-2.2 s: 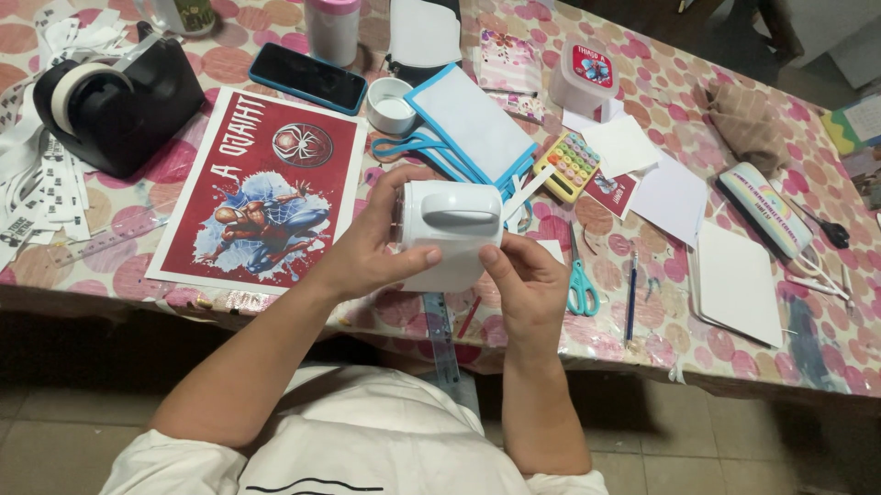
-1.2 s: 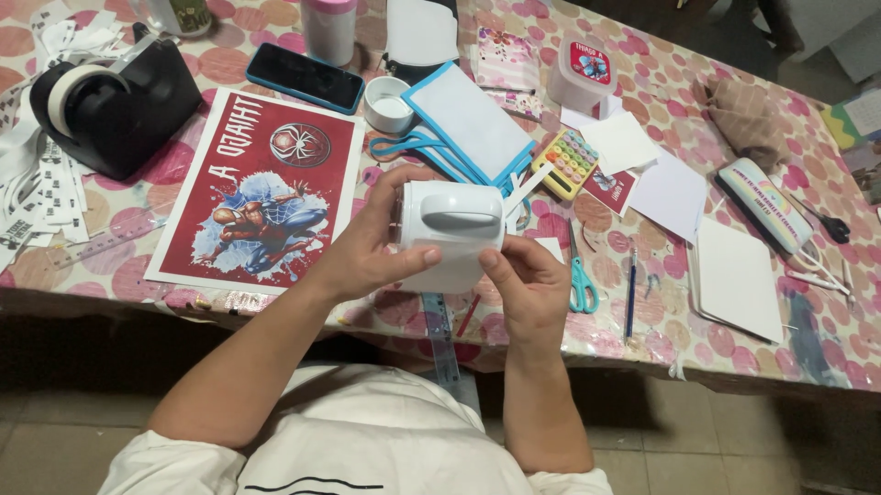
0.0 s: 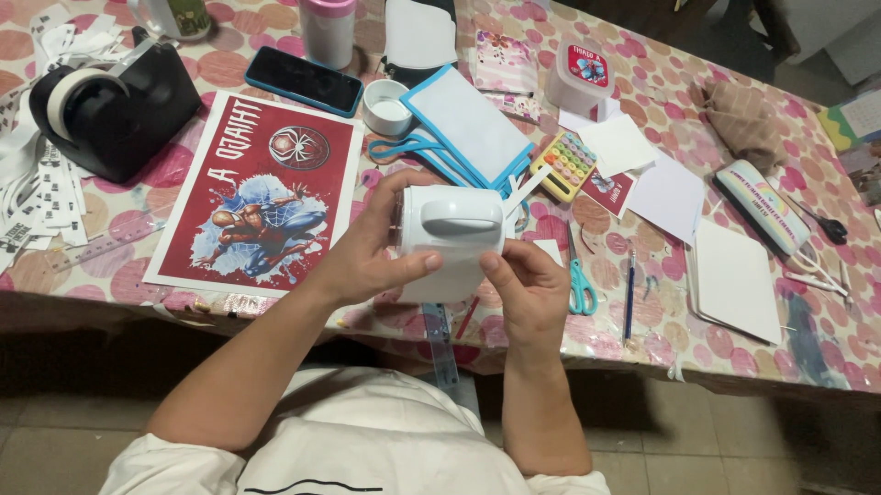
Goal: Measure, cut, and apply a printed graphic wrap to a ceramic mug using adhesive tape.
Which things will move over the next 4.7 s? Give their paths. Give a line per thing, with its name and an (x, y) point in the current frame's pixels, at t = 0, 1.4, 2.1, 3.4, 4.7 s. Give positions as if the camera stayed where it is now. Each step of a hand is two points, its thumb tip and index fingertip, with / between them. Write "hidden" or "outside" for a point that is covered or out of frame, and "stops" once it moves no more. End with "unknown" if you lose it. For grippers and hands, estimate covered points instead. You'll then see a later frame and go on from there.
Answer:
white paper wrap strip: (446, 275) (448, 270) (452, 262) (451, 236) (449, 232)
right hand: (483, 256)/(488, 244) (485, 262)/(481, 251) (486, 251)/(493, 236) (468, 259)/(473, 244) (459, 268)/(465, 246)

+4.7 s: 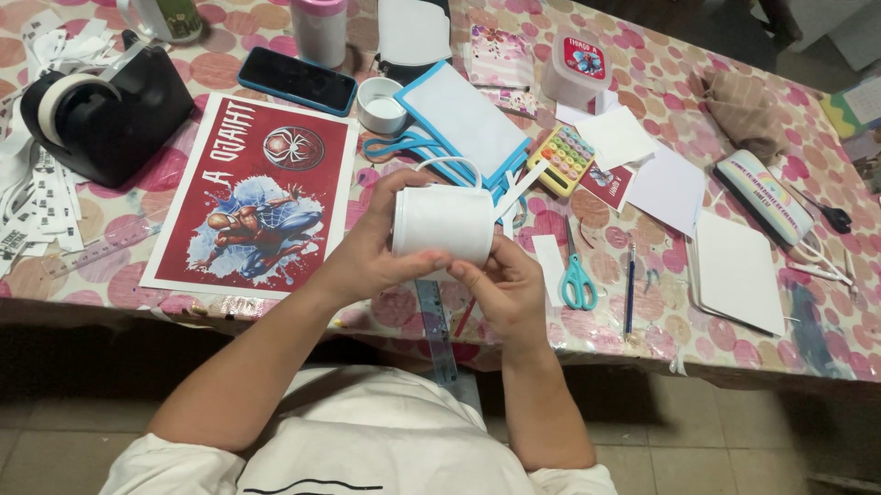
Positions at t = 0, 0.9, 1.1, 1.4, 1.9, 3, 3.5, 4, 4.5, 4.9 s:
white paper wrap strip: (443, 231) (453, 249) (453, 240) (460, 242) (458, 266) (468, 260) (474, 271) (469, 280) (464, 286) (452, 276)
left hand: (442, 263)/(423, 178) (452, 274)/(438, 220) (452, 294)/(416, 200) (437, 290)/(432, 204) (437, 272)/(433, 218) (452, 281)/(459, 255) (445, 284)/(454, 253) (435, 281)/(433, 227) (431, 278)/(416, 198) (428, 277)/(422, 197)
right hand: (454, 267)/(460, 245) (474, 245)/(501, 210) (465, 255)/(499, 204) (465, 251)/(504, 203) (490, 241)/(513, 229) (493, 228)/(542, 238) (497, 233)/(546, 241) (481, 250)/(535, 243) (486, 253)/(544, 254) (472, 258)/(530, 259)

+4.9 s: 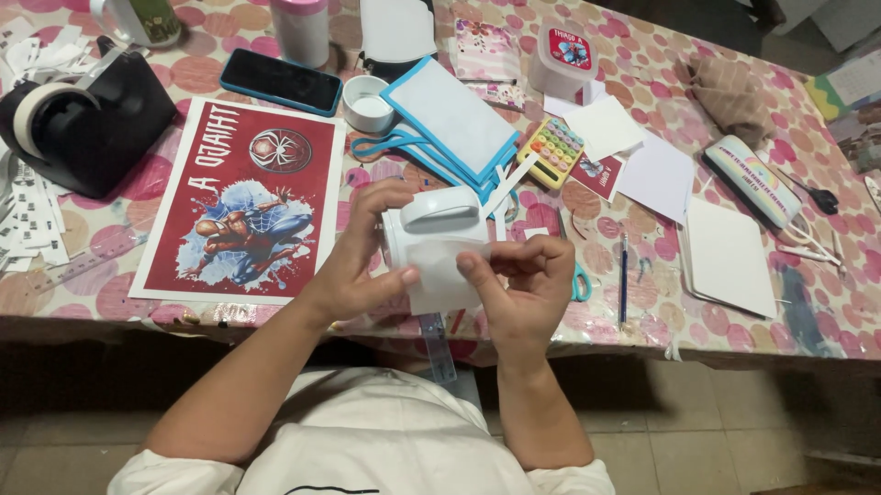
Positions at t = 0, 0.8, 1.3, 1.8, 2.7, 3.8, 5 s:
left hand: (419, 276)/(410, 196) (419, 257)/(410, 174) (420, 266)/(416, 193) (421, 269)/(418, 196) stops
right hand: (463, 255)/(521, 254) (465, 251)/(472, 237) (464, 260)/(473, 243) (467, 265)/(478, 247) stops

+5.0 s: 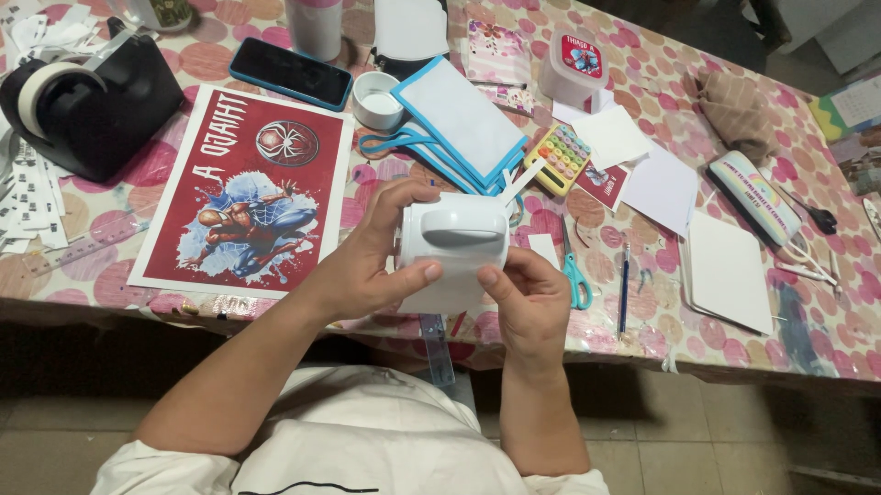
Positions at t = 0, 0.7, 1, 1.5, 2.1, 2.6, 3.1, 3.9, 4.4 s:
white paper wrap strip: (449, 282) (449, 279) (449, 277) (448, 279) (451, 273) (436, 292) (435, 303) (452, 264) (450, 239)
right hand: (480, 270)/(488, 254) (480, 267)/(489, 250) (477, 265)/(489, 241) (478, 267)/(491, 244) (476, 269)/(491, 244) (481, 270)/(510, 251) (487, 271)/(441, 240) (483, 265)/(488, 246) (473, 265)/(471, 244)

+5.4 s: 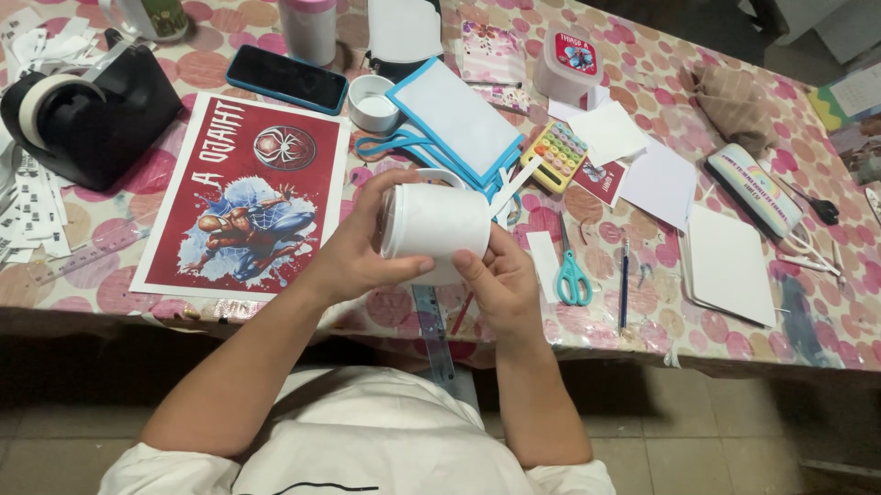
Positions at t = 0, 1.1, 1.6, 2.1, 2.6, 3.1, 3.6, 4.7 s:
white ceramic mug: (436, 223) (432, 225) (429, 231) (431, 251) (418, 237) (413, 237) (401, 236) outside
white paper wrap strip: (439, 230) (434, 226) (430, 220) (420, 241) (399, 242) (395, 243) (377, 238) outside
left hand: (432, 269)/(416, 172) (431, 260)/(411, 186) (423, 233)/(409, 188) (426, 257)/(420, 204) (394, 245)/(426, 200) (386, 252)/(424, 199) (382, 259)/(406, 204) outside
right hand: (461, 256)/(458, 230) (453, 248)/(450, 231) (444, 228)/(445, 212) (436, 226)/(434, 204) (448, 250)/(469, 225) (442, 254)/(461, 227) (432, 249)/(443, 223) (133, 88)/(108, 21)

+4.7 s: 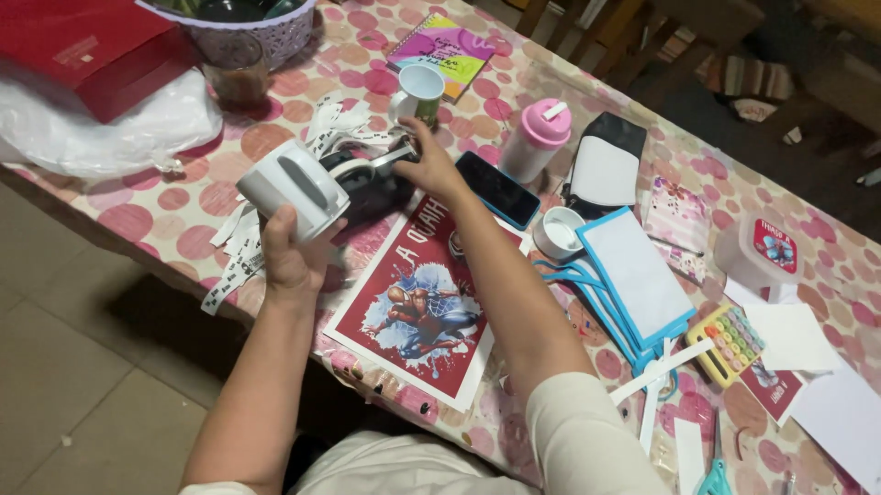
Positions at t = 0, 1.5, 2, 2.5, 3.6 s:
white ceramic mug: (293, 191) (399, 154) (426, 188) (429, 195) (443, 195)
white paper wrap strip: (275, 199) (389, 161) (430, 215) (439, 223) (451, 223)
piece of clear adhesive tape: hidden (475, 142) (467, 211) (474, 215) (483, 214)
left hand: (289, 211)/(289, 183) (426, 176)/(397, 137) (472, 227)/(427, 176) (488, 237)/(432, 186) (488, 236)/(437, 185)
right hand: (390, 167)/(397, 117) (491, 143)/(487, 131) (475, 218)/(476, 210) (479, 223)/(478, 224) (483, 220)/(497, 237)

